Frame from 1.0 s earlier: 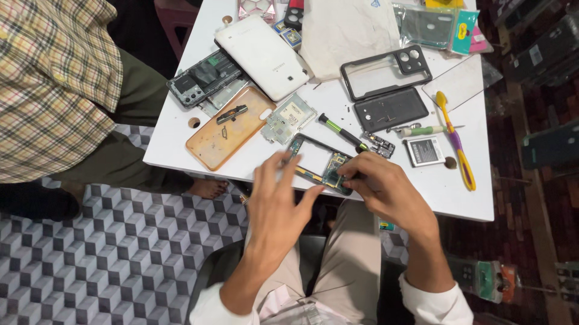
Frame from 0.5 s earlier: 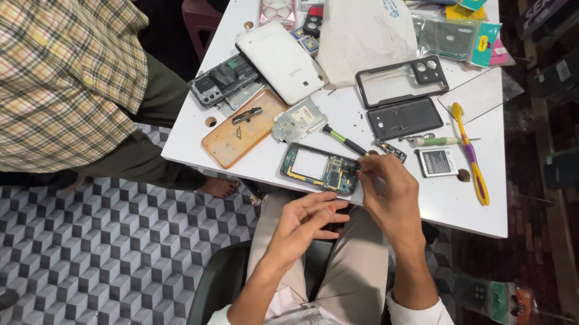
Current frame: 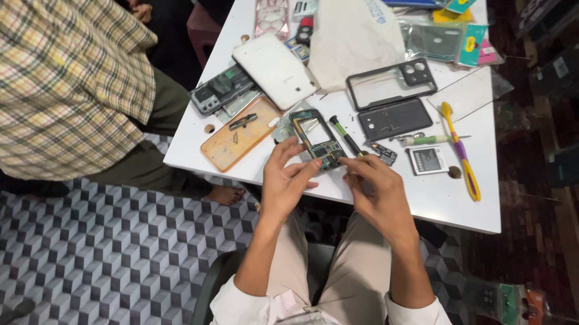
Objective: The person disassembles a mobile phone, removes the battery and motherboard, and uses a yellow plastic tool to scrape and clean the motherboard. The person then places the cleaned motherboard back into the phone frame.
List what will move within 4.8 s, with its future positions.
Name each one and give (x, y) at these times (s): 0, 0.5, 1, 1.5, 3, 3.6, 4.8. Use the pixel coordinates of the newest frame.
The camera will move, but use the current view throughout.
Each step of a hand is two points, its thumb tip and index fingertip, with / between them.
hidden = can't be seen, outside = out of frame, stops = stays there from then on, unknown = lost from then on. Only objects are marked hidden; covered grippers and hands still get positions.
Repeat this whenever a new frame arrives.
black phone frame: (318, 140) (336, 125) (332, 118) (347, 139) (309, 124) stops
phone motherboard with flex cable: (326, 153) (332, 148) (340, 131) (348, 138) (338, 154) (328, 150) (341, 148)
left hand: (316, 163)/(298, 139) (334, 132)/(334, 128) (339, 130)/(332, 128) (346, 164)/(344, 148) (320, 147)/(329, 144) (310, 137)/(323, 134) (326, 163)/(327, 136)
right hand: (350, 177)/(343, 157) (354, 162)/(340, 147) (339, 161)/(344, 142) (359, 148)/(355, 138) (379, 145)/(390, 148) (364, 163)/(376, 149) (354, 168)/(368, 158)

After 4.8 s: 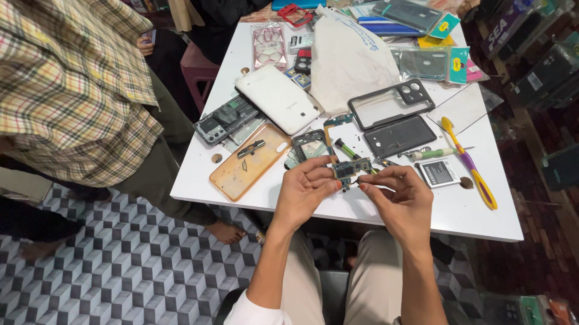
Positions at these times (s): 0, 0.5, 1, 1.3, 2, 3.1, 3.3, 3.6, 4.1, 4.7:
left hand: (337, 185)/(334, 159) (341, 185)/(338, 169) (343, 190)/(343, 165) (344, 188)/(344, 164) (347, 190)/(344, 169) (347, 188)/(343, 170) (346, 190)/(342, 174) (344, 191)/(341, 177) (340, 190)/(343, 170) (340, 188)/(342, 166)

